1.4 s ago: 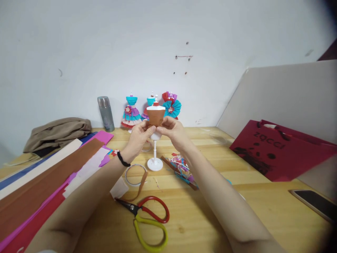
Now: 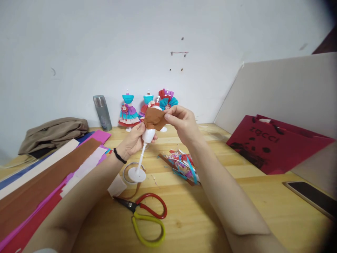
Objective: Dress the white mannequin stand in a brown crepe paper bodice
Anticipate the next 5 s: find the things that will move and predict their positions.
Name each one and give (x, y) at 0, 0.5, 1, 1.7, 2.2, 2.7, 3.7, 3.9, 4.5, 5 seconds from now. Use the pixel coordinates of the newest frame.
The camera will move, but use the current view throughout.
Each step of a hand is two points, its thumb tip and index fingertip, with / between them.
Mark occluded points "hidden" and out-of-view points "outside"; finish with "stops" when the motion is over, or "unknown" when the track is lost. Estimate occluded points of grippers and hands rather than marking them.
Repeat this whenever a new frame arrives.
right hand: (163, 116)/(168, 117) (157, 120)/(162, 119) (156, 120)/(160, 120) (153, 123)/(154, 116) (154, 124)/(154, 118) (153, 122)/(154, 118) (151, 122)/(153, 117) (151, 123)/(153, 118) (153, 122)/(154, 117) (150, 124)/(153, 121)

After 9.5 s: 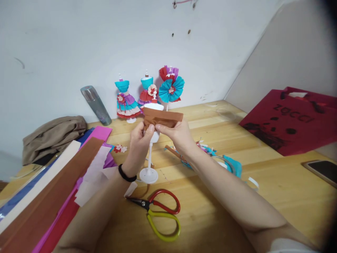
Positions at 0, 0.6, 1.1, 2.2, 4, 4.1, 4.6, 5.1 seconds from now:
white mannequin stand: (154, 138) (154, 137) (155, 138) (155, 140) (156, 142) (157, 143) (160, 156) (166, 157)
brown crepe paper bodice piece: (161, 119) (163, 118) (172, 125) (165, 121) (162, 118) (163, 119) (169, 131) (173, 136)
left hand: (155, 124)/(155, 128) (157, 127)/(156, 125) (162, 132)/(161, 130) (163, 128)/(162, 129) (155, 127)/(168, 131) (155, 128)/(169, 133) (157, 139)/(175, 145) (170, 150)/(180, 143)
right hand: (153, 125)/(155, 117) (165, 127)/(168, 115) (175, 110)/(176, 120) (171, 117)/(174, 124) (161, 128)/(155, 125) (162, 129)/(154, 126) unknown

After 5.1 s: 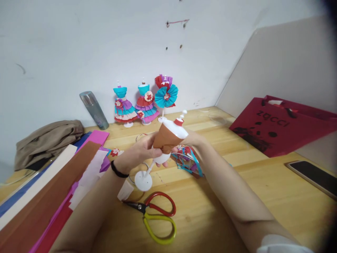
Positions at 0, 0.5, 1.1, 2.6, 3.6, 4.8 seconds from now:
white mannequin stand: (161, 157) (154, 145) (154, 145) (152, 141) stops
brown crepe paper bodice piece: (167, 138) (157, 124) (158, 125) (162, 123) stops
left hand: (164, 151)/(174, 145) (154, 134)/(164, 132) (153, 133)/(164, 137) (152, 128)/(155, 130) (150, 124)/(157, 130) (150, 124)/(158, 135)

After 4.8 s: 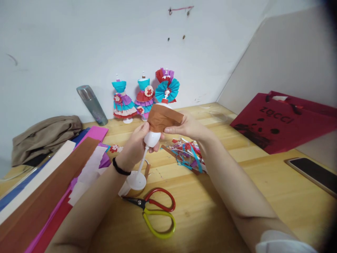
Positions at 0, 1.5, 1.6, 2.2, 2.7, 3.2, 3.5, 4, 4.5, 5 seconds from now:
white mannequin stand: (152, 139) (154, 148) (153, 145) (153, 135) (145, 134) (150, 139) (151, 139) (151, 139) (150, 138) (151, 141)
brown crepe paper bodice piece: (163, 118) (166, 130) (164, 127) (157, 116) (150, 115) (158, 122) (159, 123) (156, 125) (154, 125) (156, 130)
left hand: (151, 120)/(159, 131) (157, 130)/(167, 136) (157, 127)/(163, 136) (157, 124)/(159, 126) (145, 122)/(151, 131) (153, 126)/(156, 134) (153, 127)/(158, 135) (153, 124)/(159, 134) (147, 119)/(158, 130) (153, 124)/(160, 135)
right hand: (163, 133)/(159, 125) (159, 142)/(159, 133) (160, 140)/(159, 132) (151, 128)/(151, 120) (163, 113)/(164, 112) (165, 117)/(165, 117) (167, 120)/(168, 119) (160, 124)/(162, 127) (160, 127)/(164, 128) (171, 132)/(171, 130)

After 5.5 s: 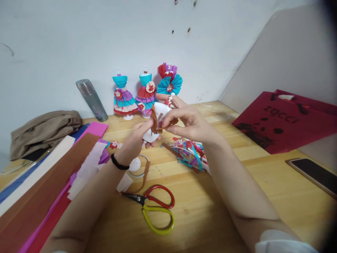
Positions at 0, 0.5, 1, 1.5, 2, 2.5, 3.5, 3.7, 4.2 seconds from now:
white mannequin stand: (150, 136) (149, 137) (147, 130) stops
brown crepe paper bodice piece: (155, 123) (160, 123) (159, 122) (160, 121) (162, 121) (161, 121) (166, 125) stops
left hand: (153, 119)/(158, 130) (156, 121)/(156, 133) (159, 124)/(156, 129) (162, 128)/(154, 124) (160, 128)/(158, 125) (158, 126)/(156, 129) (158, 129)/(158, 118) (157, 130)/(158, 117) (158, 130)/(157, 127)
right hand: (163, 128)/(165, 132) (171, 123)/(171, 128) (163, 120)/(167, 123) (164, 115)/(165, 120) (164, 113)/(166, 119) (165, 114)/(169, 115) (166, 118)/(163, 115) (168, 117)/(166, 118) (168, 117)/(164, 116)

